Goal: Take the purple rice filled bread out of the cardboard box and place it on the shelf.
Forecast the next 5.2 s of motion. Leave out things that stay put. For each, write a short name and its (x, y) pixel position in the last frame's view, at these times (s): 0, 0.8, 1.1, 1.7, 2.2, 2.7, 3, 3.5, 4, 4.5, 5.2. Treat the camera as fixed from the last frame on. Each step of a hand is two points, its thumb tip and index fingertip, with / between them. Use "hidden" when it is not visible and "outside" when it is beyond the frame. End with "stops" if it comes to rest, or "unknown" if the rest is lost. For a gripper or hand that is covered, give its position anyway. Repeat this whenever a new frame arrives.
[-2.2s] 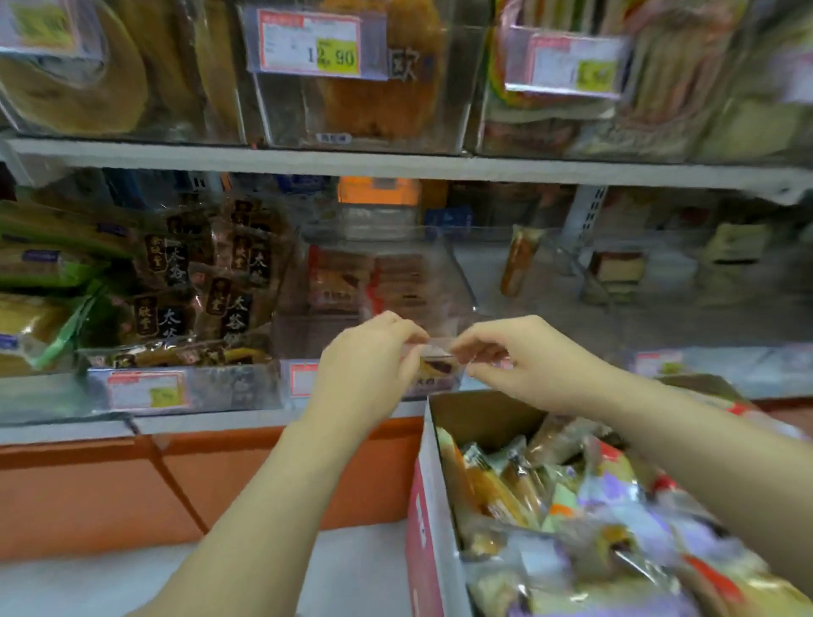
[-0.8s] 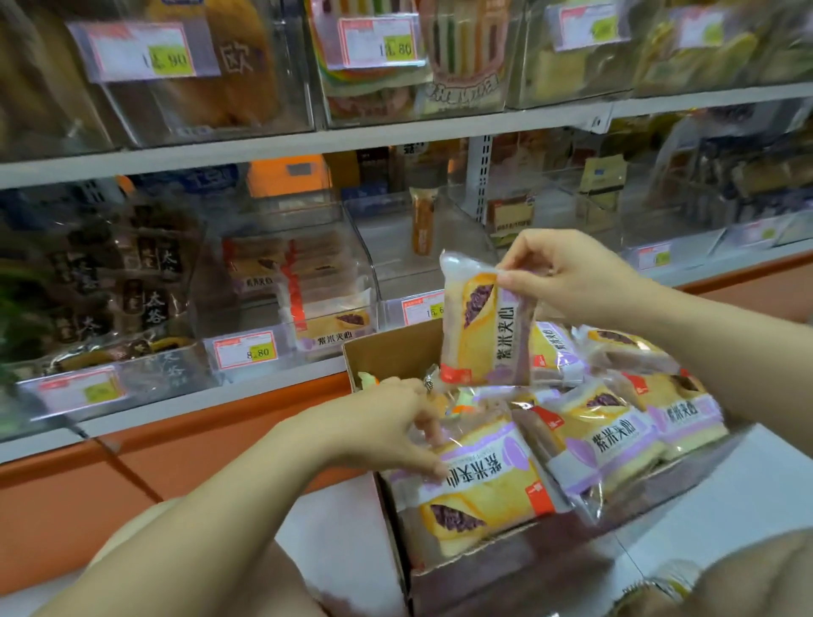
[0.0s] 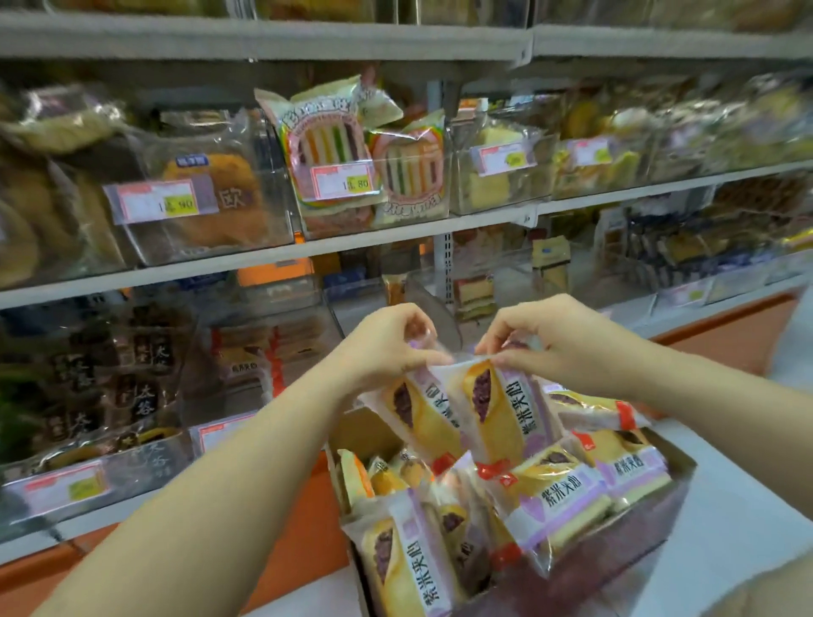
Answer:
purple rice bread pack: (499, 410) (540, 438) (538, 442) (574, 428) (523, 383) (533, 385) (538, 407) (515, 422) (385, 357) (228, 335) (252, 342)
purple rice bread pack: (419, 410) (488, 417) (486, 421) (521, 388) (501, 338) (504, 344) (529, 362) (502, 390) (372, 333) (199, 317) (228, 323)
left hand: (450, 357)/(435, 337) (541, 374)/(528, 382) (534, 372)/(525, 375) (558, 411)/(514, 373) (518, 404)/(518, 369) (524, 405)/(514, 398) (511, 405)/(508, 383) (505, 436)/(490, 357) (363, 370)/(352, 319) (202, 344)/(171, 299) (207, 358)/(215, 342)
right hand: (488, 359)/(491, 358) (538, 397)/(541, 401) (531, 402)/(534, 403) (590, 383)/(598, 385) (562, 351)/(568, 355) (564, 355)/(572, 359) (573, 388)/(578, 362) (538, 420)/(507, 389) (395, 364)/(370, 311) (237, 344)/(230, 307) (256, 353)/(241, 328)

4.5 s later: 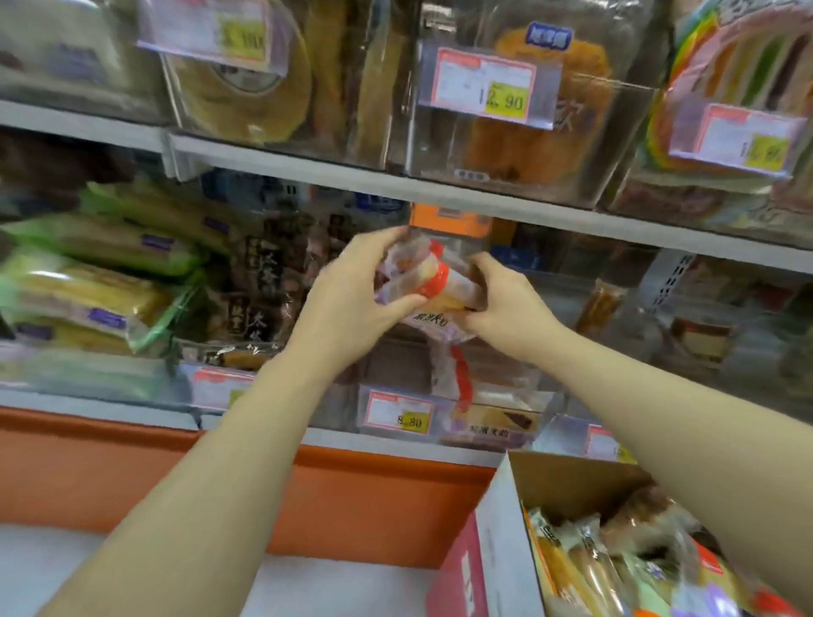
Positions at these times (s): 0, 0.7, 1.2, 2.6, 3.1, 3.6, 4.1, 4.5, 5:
purple rice bread pack: (438, 295) (435, 304) (405, 328) (400, 335) (417, 350) stops
purple rice bread pack: (419, 261) (420, 272) (402, 298) (404, 298) (416, 308) (429, 321) stops
purple rice bread pack: outside outside outside outside outside outside outside outside (762, 567)
left hand: (423, 299)/(406, 228) (392, 306)/(403, 290) (382, 299)/(387, 284) (384, 300)/(382, 283) (425, 303)/(430, 289) (716, 539)/(699, 520) outside outside (706, 554)/(712, 548)
right hand: (446, 310)/(452, 261) (436, 319)/(428, 283) (414, 326)/(396, 288) (413, 331)/(384, 322) (445, 352)/(425, 340) (768, 557)/(733, 533) outside outside outside

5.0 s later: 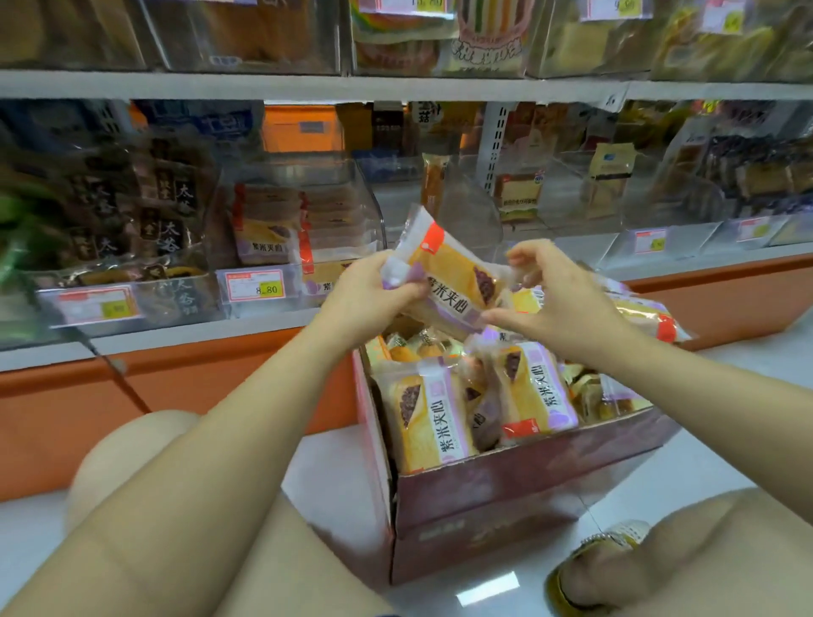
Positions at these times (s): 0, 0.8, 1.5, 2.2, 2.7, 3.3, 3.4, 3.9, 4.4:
purple rice bread pack: (447, 277) (380, 268) (409, 246) (354, 228) (233, 177) (265, 205) (256, 206) (244, 218) (245, 228)
purple rice bread pack: (429, 413) (439, 386) (485, 258) (394, 262) (260, 199) (278, 228) (271, 228) (256, 241) (255, 254)
left hand: (427, 286)/(423, 277) (366, 270)/(359, 265) (430, 243)/(450, 259) (379, 267)/(364, 202) (236, 213)/(213, 149) (261, 237)/(241, 200) (257, 237)/(230, 196) (213, 234)/(206, 208) (215, 235)/(208, 211)
right hand: (478, 315)/(503, 257) (439, 370)/(461, 358) (511, 235)/(513, 232) (418, 298)/(390, 182) (268, 222)/(252, 166) (284, 235)/(275, 202) (281, 237)/(268, 205) (240, 253)/(240, 217) (244, 247)/(239, 217)

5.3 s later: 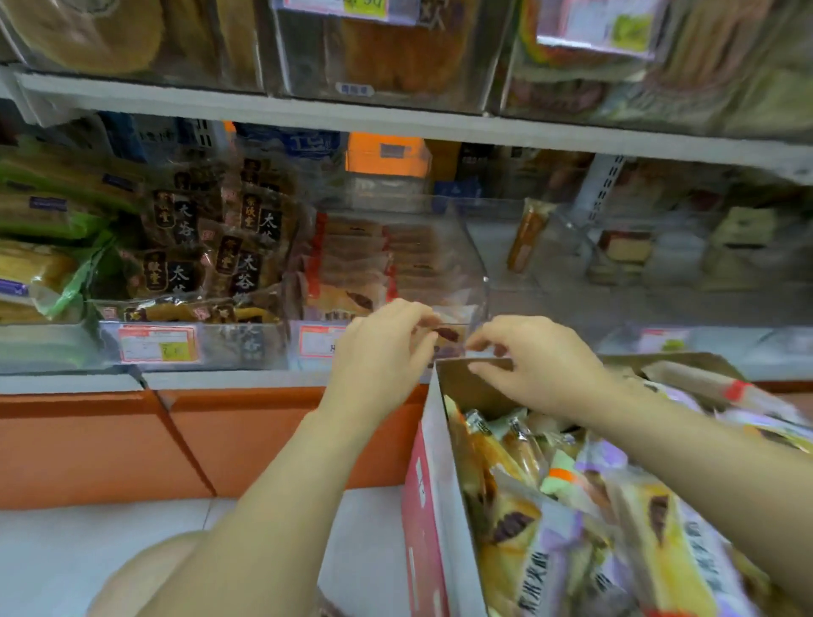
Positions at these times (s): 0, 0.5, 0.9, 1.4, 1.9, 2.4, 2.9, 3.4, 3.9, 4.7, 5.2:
purple rice bread pack: (527, 553) (527, 553) (541, 514) (546, 389) (544, 397) (556, 389) (538, 302) (354, 236) (361, 258) (327, 278) (336, 285)
purple rice bread pack: (673, 547) (673, 547) (673, 547) (673, 547) (713, 591) (589, 465) (551, 357) (355, 273) (365, 287) (334, 301) (328, 307)
left hand: (431, 333)/(435, 320) (521, 438)/(524, 419) (536, 423)/(541, 403) (544, 406)/(537, 354) (527, 403)/(536, 352) (545, 411)/(563, 373) (548, 378)/(500, 263) (327, 278)/(307, 176) (344, 284)/(345, 212) (296, 296)/(301, 280) (286, 301)/(290, 287)
right hand: (465, 358)/(460, 341) (580, 526)/(566, 489) (541, 480)/(540, 447) (674, 430)/(670, 425) (645, 522)/(627, 495) (587, 429)/(613, 405) (569, 314)/(601, 296) (372, 277)/(369, 215) (383, 291)/(382, 250) (324, 292)/(321, 241) (318, 309)/(306, 261)

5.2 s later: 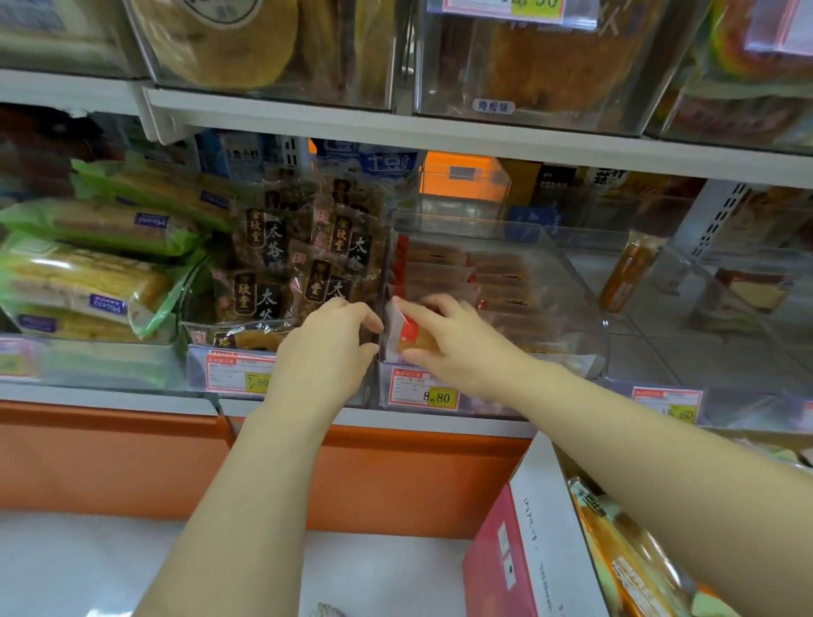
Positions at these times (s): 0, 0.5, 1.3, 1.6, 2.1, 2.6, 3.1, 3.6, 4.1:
purple rice bread pack: (426, 318) (428, 319) (436, 333) stops
purple rice bread pack: (419, 343) (416, 355) (426, 358) (446, 364) stops
left hand: (375, 335)/(379, 318) (372, 327)/(381, 318) (380, 329)/(385, 318) (424, 327)/(430, 312) (533, 412)/(516, 363) outside outside outside outside/(775, 545)
right hand: (407, 345)/(395, 290) (387, 368)/(390, 313) (459, 346)/(442, 340) (498, 375)/(478, 368) outside/(776, 501) outside outside outside outside

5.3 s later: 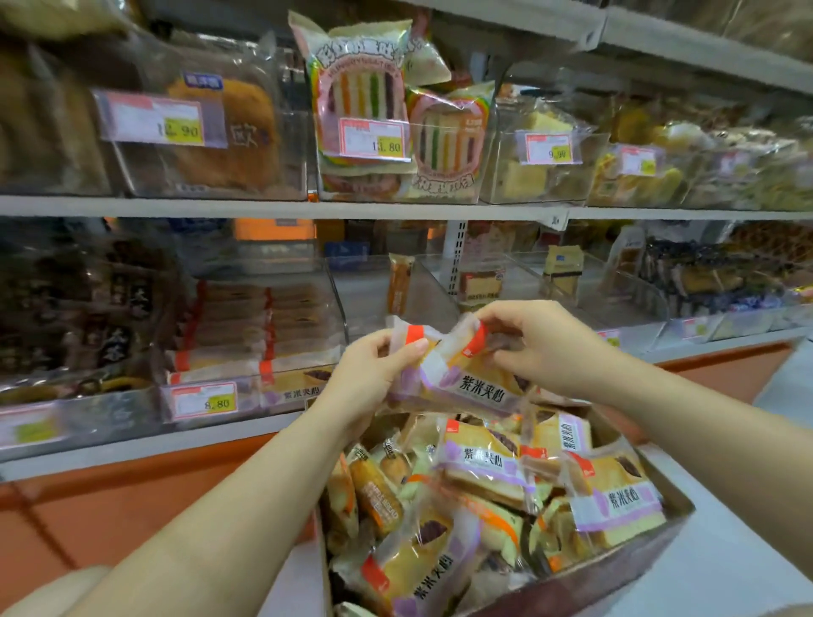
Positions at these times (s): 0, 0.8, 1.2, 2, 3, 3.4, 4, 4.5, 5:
purple rice bread pack: (417, 363) (202, 327) (174, 314) (213, 352) (211, 260) stops
purple rice bread pack: (476, 369) (259, 333) (226, 330) (211, 317) (214, 278) stops
left hand: (426, 343)/(433, 342) (199, 303)/(213, 306) (197, 325)/(169, 282) (165, 320)/(174, 313) (155, 304)/(162, 293) (155, 304)/(160, 292) (212, 301)/(220, 289) (422, 396)/(424, 388) (477, 452)/(456, 394)
right hand: (491, 352)/(458, 335) (240, 313)/(202, 296) (207, 320)/(173, 293) (219, 328)/(225, 315) (229, 284)/(236, 270) (237, 285)/(260, 262) (246, 331)/(238, 309) (481, 408)/(470, 388) (573, 439)/(564, 409)

